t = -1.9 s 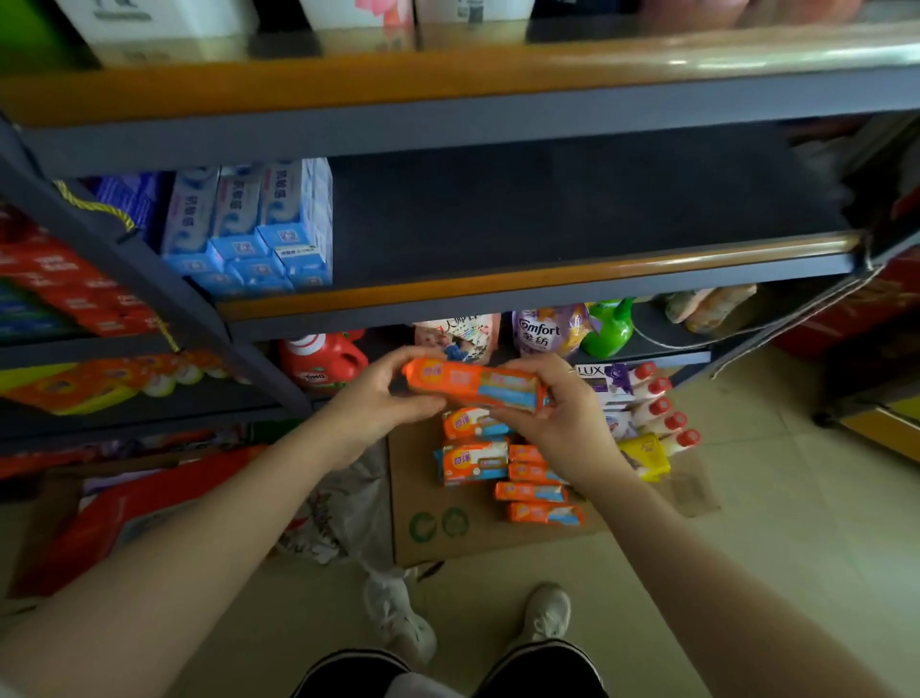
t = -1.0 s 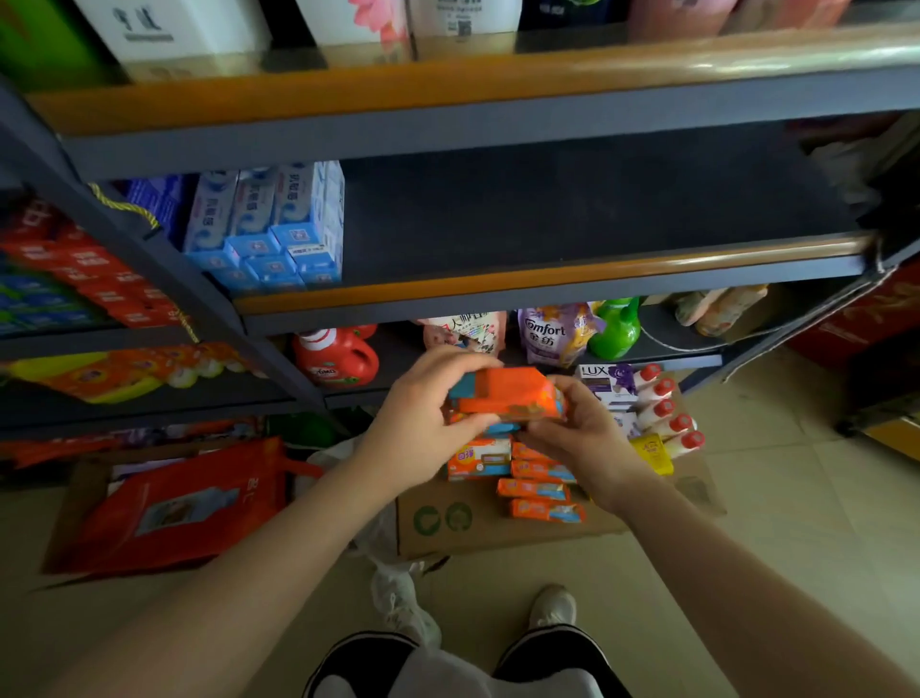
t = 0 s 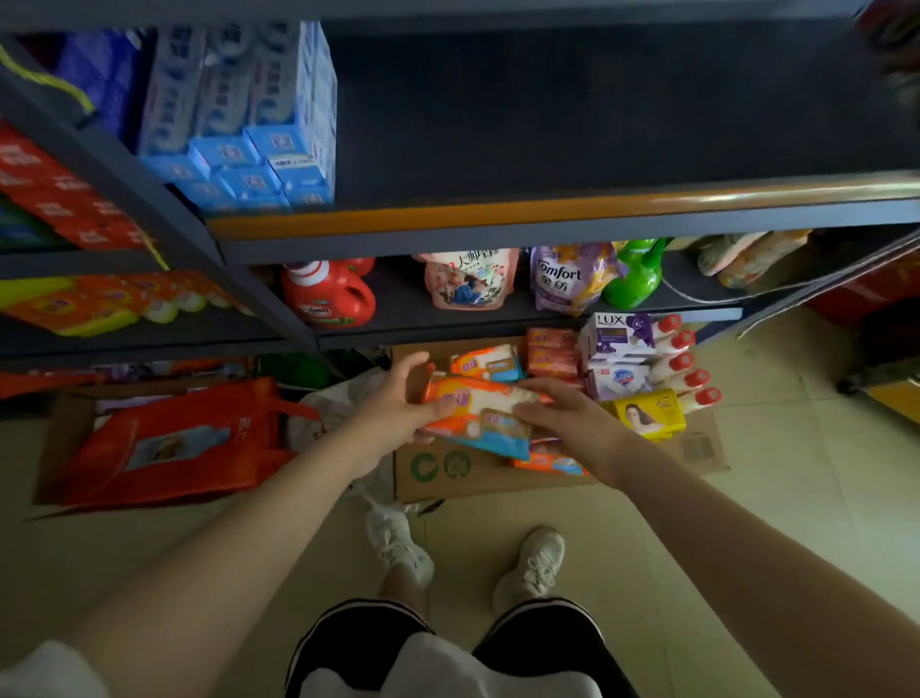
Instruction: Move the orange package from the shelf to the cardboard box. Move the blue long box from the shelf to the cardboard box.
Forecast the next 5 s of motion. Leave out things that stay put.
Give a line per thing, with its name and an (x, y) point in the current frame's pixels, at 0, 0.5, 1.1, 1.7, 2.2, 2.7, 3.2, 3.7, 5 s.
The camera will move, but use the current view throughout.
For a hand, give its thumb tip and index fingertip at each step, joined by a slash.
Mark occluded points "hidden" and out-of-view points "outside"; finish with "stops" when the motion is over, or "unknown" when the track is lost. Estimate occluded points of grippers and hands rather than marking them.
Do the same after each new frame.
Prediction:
orange and blue soap package: (482, 413) (463, 450) (482, 447) (489, 452) stops
long blue-white toothpaste box: (282, 86) (282, 86) (282, 86) (282, 86) (282, 86) (282, 86) (305, 112) (347, 182) (505, 371)
long blue-white toothpaste box: (226, 92) (226, 92) (226, 92) (226, 92) (226, 92) (226, 92) (226, 92) (231, 111) (420, 364)
left hand: (456, 399)/(438, 362) (451, 451)/(428, 442) (464, 439)/(447, 420) (449, 424)/(435, 402) (193, 243)/(204, 219) (198, 228)/(210, 203) (200, 185)/(206, 154) (275, 130)/(220, 89) (409, 427)/(424, 347)
right hand: (513, 408)/(510, 390) (521, 391)/(514, 389) (512, 389)/(506, 389) (496, 368)/(488, 365) (307, 174)/(288, 154) (277, 131)/(291, 113) (283, 114)/(306, 119) (337, 237)/(351, 225) (498, 384)/(505, 348)

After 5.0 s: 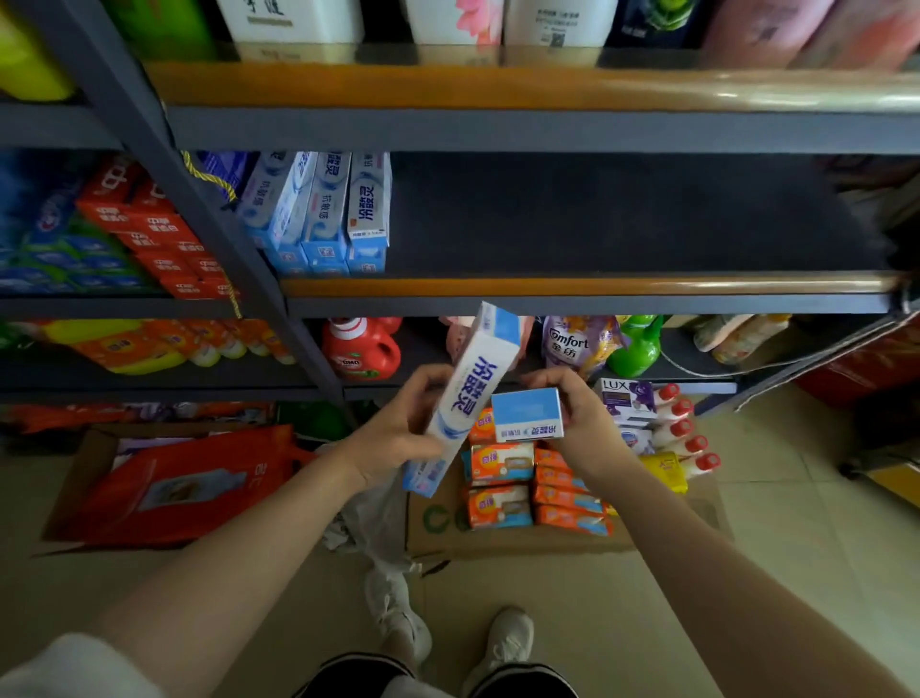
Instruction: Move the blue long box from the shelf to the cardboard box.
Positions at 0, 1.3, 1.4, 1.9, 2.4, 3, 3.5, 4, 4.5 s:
long blue-white toothpaste box: (528, 413) (589, 450) (584, 443) (476, 424) (437, 425) (472, 452) (448, 458) (451, 449) (451, 449)
long blue-white toothpaste box: (463, 399) (486, 456) (479, 445) (380, 423) (348, 429) (340, 429) (362, 446) (359, 457) (288, 551)
left hand: (451, 451)/(463, 388) (525, 460)/(499, 434) (508, 467)/(465, 429) (404, 425)/(401, 403) (345, 411)/(363, 400) (330, 424)/(348, 409) (351, 442)/(363, 427) (348, 457)/(361, 434) (193, 591)/(222, 579)
right hand: (521, 425)/(528, 393) (573, 428)/(564, 435) (573, 423)/(548, 439) (477, 425)/(452, 429) (435, 420)/(414, 427) (459, 455)/(471, 449) (450, 466)/(462, 440) (396, 441)/(392, 447) (247, 542)/(251, 516)

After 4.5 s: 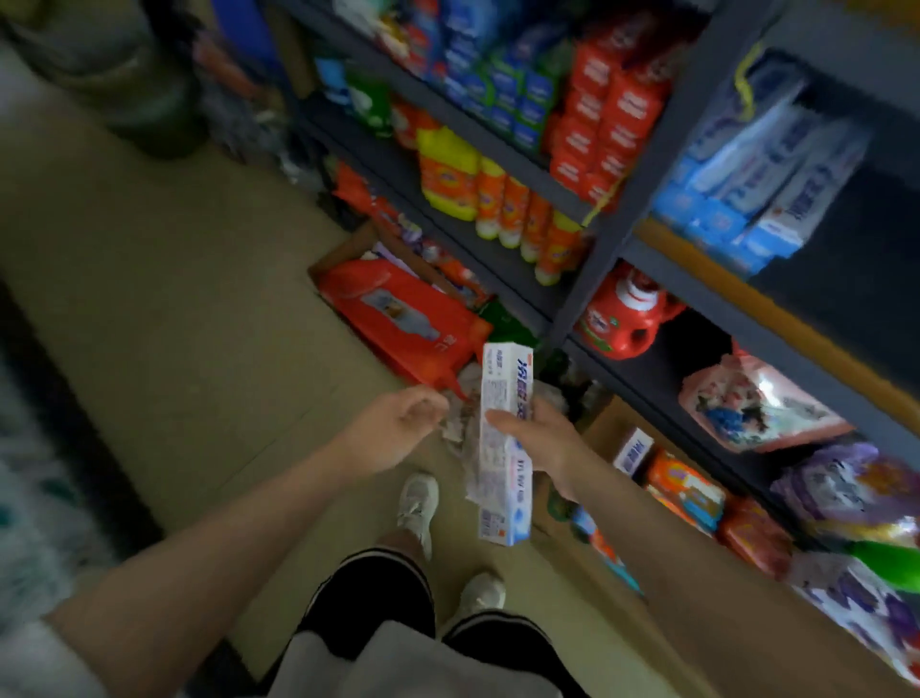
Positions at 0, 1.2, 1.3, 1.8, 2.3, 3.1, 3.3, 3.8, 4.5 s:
long blue-white toothpaste box: (506, 442) outside outside outside outside outside outside hidden hidden
left hand: (432, 407)/(460, 420) outside outside outside outside outside outside outside (126, 110)/(135, 124)
right hand: (484, 408)/(492, 390) outside outside outside outside outside outside outside (3, 214)/(20, 222)

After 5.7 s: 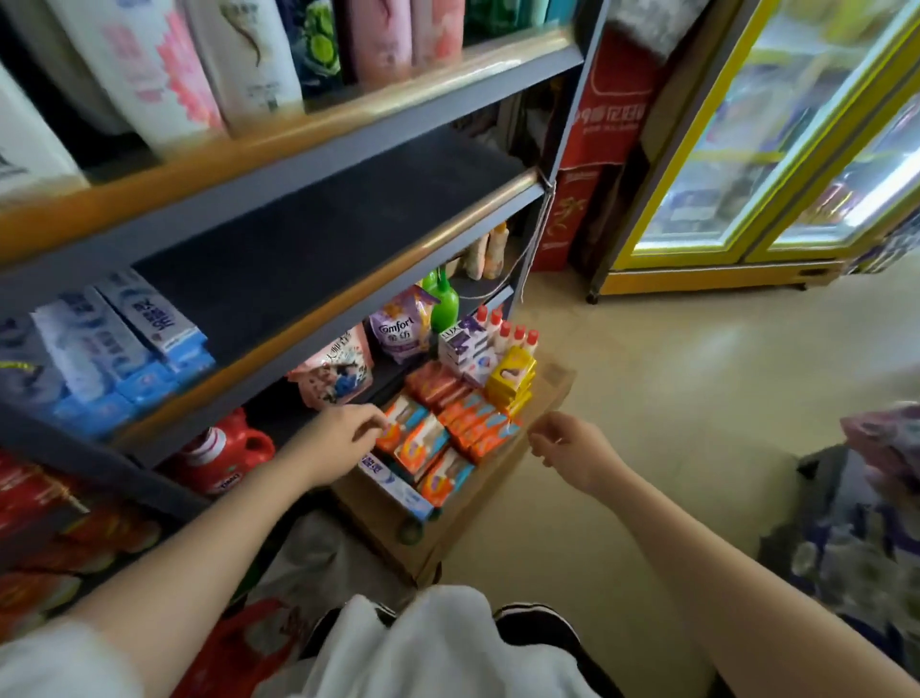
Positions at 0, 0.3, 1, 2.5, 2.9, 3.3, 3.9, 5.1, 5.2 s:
long blue-white toothpaste box: (151, 314) (151, 314) (151, 314) (272, 304) (293, 311) (309, 311) (351, 340) (421, 427) (417, 431)
long blue-white toothpaste box: (112, 341) (112, 341) (112, 341) (119, 341) (163, 333) (220, 319) (273, 393) (367, 503) (367, 504)
left hand: (377, 430)/(387, 427) (363, 341)/(371, 338) (184, 413)/(175, 397) (165, 362)/(98, 357) (211, 367)/(139, 370) (241, 335)/(177, 331) (302, 431)/(259, 405) (387, 511)/(368, 521) (388, 508)/(366, 522)
right hand: (533, 435)/(527, 437) (470, 339)/(467, 345) (182, 329)/(197, 326) (263, 315)/(268, 320) (282, 322)/(286, 327) (288, 307)/(301, 322) (346, 375)/(332, 346) (411, 431)/(403, 425) (411, 433)/(398, 426)

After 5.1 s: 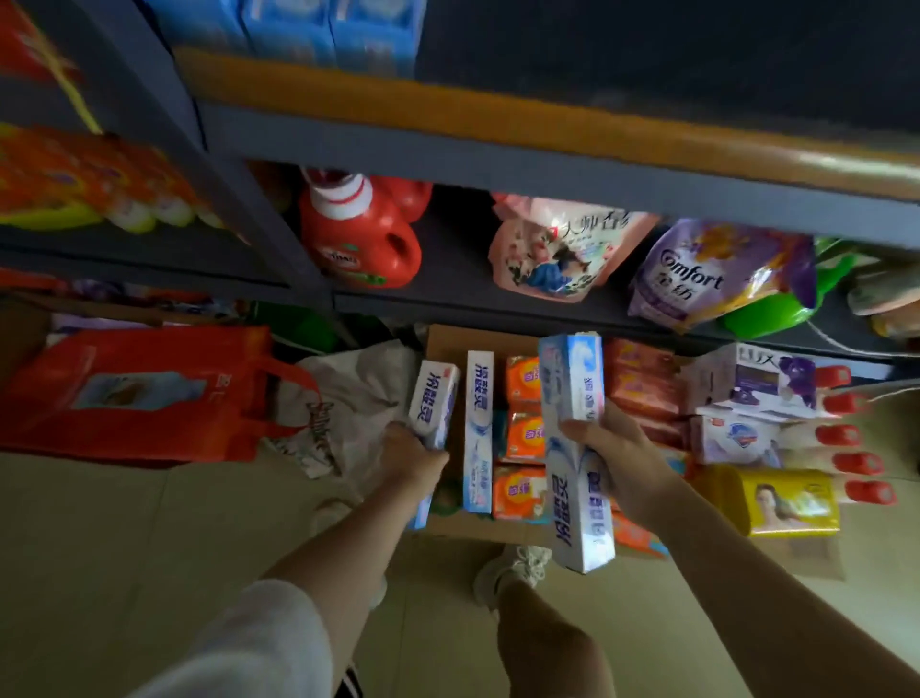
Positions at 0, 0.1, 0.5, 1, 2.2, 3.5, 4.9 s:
long blue-white toothpaste box: (576, 450) (560, 444) (557, 448) (495, 471) hidden outside hidden
long blue-white toothpaste box: (430, 432) (431, 431) (454, 439) stops
left hand: (444, 453)/(419, 438) (448, 450)/(417, 435) (437, 447)/(456, 425) (266, 512)/(273, 502) unknown
right hand: (556, 428)/(556, 406) (555, 426)/(549, 399) (543, 418)/(552, 392) (466, 433)/(498, 399) outside outside outside

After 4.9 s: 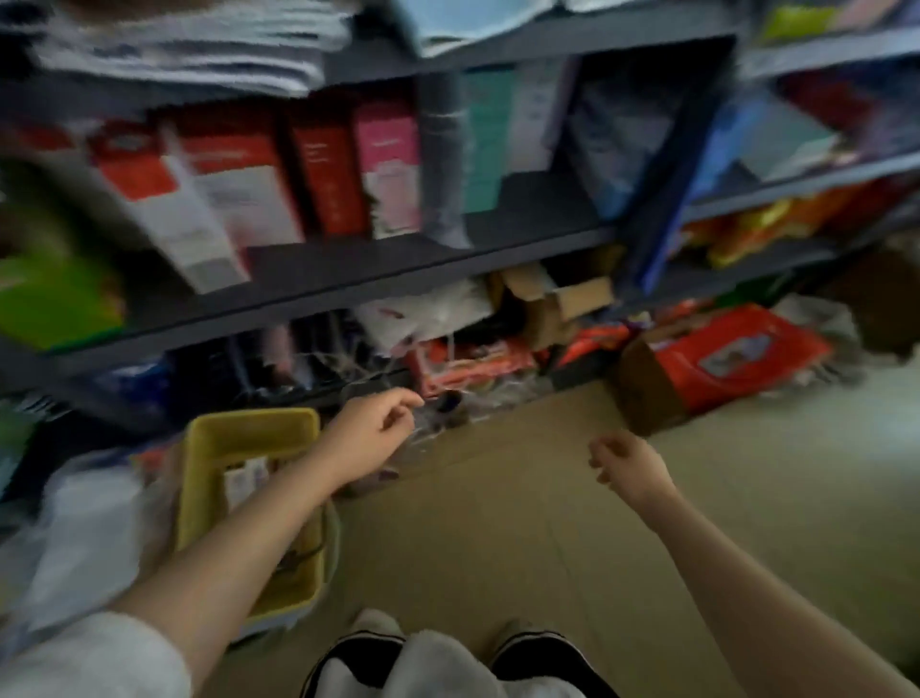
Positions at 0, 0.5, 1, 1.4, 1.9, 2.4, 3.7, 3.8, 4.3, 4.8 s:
left hand: (415, 414)/(430, 402) (670, 360)/(670, 356) outside/(919, 259) outside outside outside outside outside outside outside
right hand: (592, 447)/(590, 451) outside/(918, 419) outside outside outside outside outside outside outside outside

